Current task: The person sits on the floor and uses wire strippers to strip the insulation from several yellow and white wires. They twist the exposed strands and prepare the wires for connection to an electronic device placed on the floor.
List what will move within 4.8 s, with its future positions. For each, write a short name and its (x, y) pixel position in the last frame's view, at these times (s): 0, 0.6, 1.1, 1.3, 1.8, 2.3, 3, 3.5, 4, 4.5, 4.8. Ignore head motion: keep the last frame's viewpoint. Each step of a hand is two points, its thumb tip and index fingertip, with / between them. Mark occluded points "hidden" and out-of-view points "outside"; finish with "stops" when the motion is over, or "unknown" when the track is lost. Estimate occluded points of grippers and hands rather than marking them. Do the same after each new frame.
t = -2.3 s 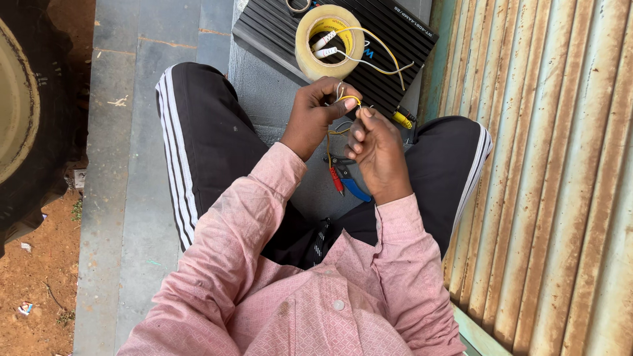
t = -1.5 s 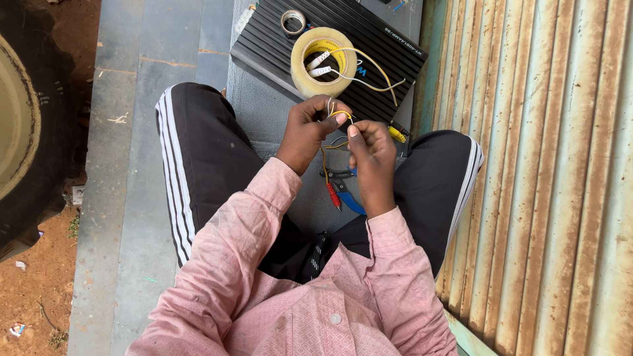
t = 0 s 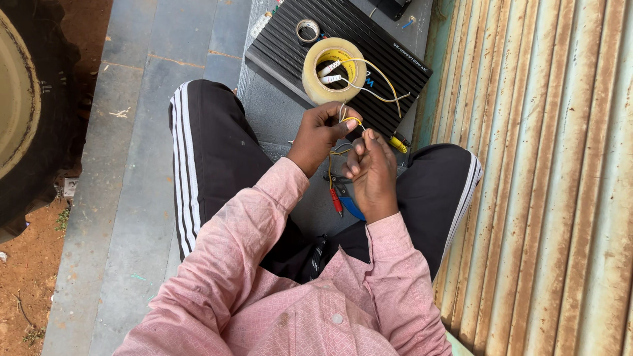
left hand: (356, 121)/(358, 121) (356, 123)/(358, 121) (356, 124)/(359, 122) (358, 125)/(358, 124) (359, 132)/(358, 129) (356, 128)/(356, 120) (357, 130)/(355, 126) (351, 138)/(358, 133) (352, 142)/(350, 146) (351, 143)/(348, 149) (341, 132)/(343, 145)
right hand: (371, 134)/(364, 140) (364, 134)/(367, 136) (360, 137)/(369, 126) (367, 132)/(366, 131) (365, 131)/(369, 130) (368, 132)/(377, 123) (365, 135)/(384, 117) (363, 137)/(375, 118) (360, 139)/(373, 116) (358, 139)/(371, 118) (360, 143)/(356, 129)

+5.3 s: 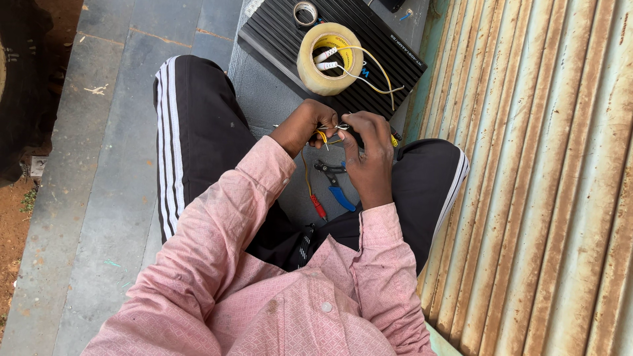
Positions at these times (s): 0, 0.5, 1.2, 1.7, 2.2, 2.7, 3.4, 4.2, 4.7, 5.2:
yellow and white wires with red plugs: (322, 136) (324, 137) (331, 132) stops
left hand: (332, 126)/(326, 135) (337, 127)/(330, 138) (336, 120)/(338, 116) (341, 119)/(338, 116) (343, 116)/(339, 115) (339, 118)/(337, 116) (339, 113)/(336, 111) stops
right hand: (341, 131)/(343, 121) (342, 130)/(344, 127) (345, 129)/(346, 127) (350, 123)/(347, 130) (346, 126)/(353, 124) (340, 128)/(346, 125) (342, 124)/(350, 122) (346, 122)/(352, 121) (348, 124)/(359, 117) (356, 123)/(344, 130)

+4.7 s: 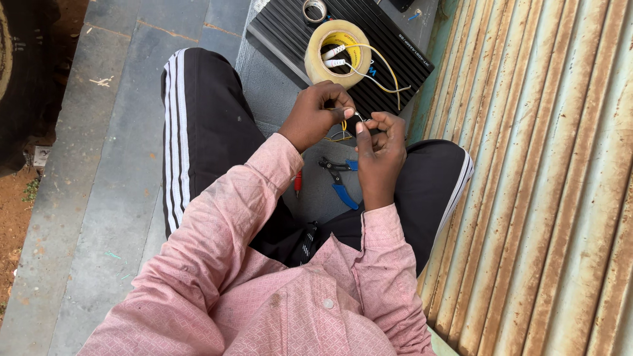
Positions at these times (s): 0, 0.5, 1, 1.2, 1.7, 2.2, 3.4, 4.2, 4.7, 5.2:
yellow and white wires with red plugs: (343, 129) (343, 129) (344, 125) (343, 128) (345, 128) (345, 128) (346, 127) (348, 132) (347, 141) (343, 130)
left hand: (353, 111)/(349, 110) (357, 114)/(351, 113) (352, 110)/(349, 109) (354, 111)/(348, 111) (352, 111)/(349, 110) (354, 113)/(350, 112) (354, 112)/(350, 112) (357, 116)/(356, 117) (359, 131)/(355, 131) (356, 117)/(352, 118)
right hand: (361, 125)/(372, 118) (368, 124)/(357, 130) (359, 120)/(362, 124) (367, 117)/(354, 127) (361, 123)/(369, 125) (375, 119)/(362, 127) (366, 121)/(368, 123) (374, 119)/(360, 135) (379, 120)/(368, 142) (344, 129)/(334, 137)

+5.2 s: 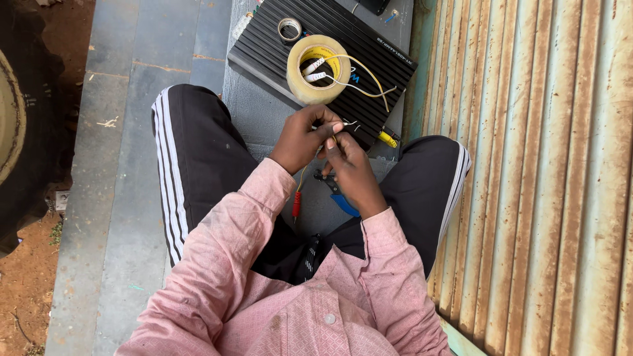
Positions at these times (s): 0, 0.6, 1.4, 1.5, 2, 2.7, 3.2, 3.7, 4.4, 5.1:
yellow and white wires with red plugs: (328, 141) (320, 146) (307, 145) (317, 145) (379, 127) (370, 137) (348, 148) (352, 144) (357, 150) (370, 161)
left hand: (339, 127)/(336, 128) (332, 124)/(328, 127) (303, 115)/(303, 119) (319, 114)/(318, 120) (357, 140)/(352, 157) (353, 178)/(338, 192) (325, 180)/(324, 181) (330, 172)/(326, 176) (338, 182)/(335, 188) (343, 193)/(341, 189)
right hand: (329, 141)/(321, 149) (321, 145)/(320, 156) (307, 155)/(311, 167) (321, 148)/(314, 161) (415, 112)/(398, 122) (396, 112)/(381, 124) (447, 137)/(451, 125) (578, 272)/(570, 253) (494, 215)/(483, 212) (575, 219)/(546, 216)

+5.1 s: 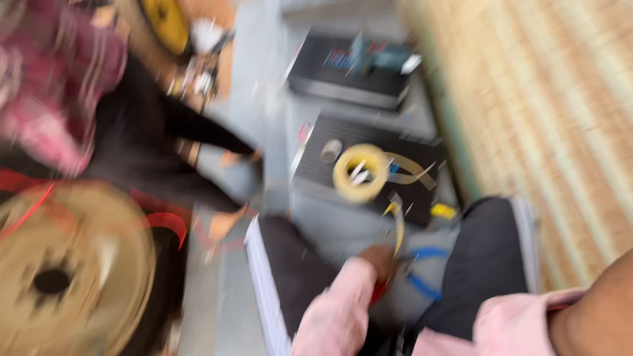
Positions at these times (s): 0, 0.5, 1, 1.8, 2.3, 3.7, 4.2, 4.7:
yellow and white wires with red plugs: (400, 232) (378, 256) (380, 226) (394, 233) (363, 205) hidden hidden hidden
yellow and white wires with white plugs: (396, 170) (396, 170) (396, 170) (396, 170) (396, 170) (355, 177) (346, 191) (337, 206)
left hand: (385, 270)/(383, 267) (391, 263)/(385, 266) (382, 259)/(385, 260) (384, 244)/(384, 251) unknown
right hand: (552, 233)/(535, 237) outside/(620, 234) (461, 191)/(444, 197) (402, 200)/(387, 197) (341, 193)/(335, 201) (392, 161)/(381, 166) unknown

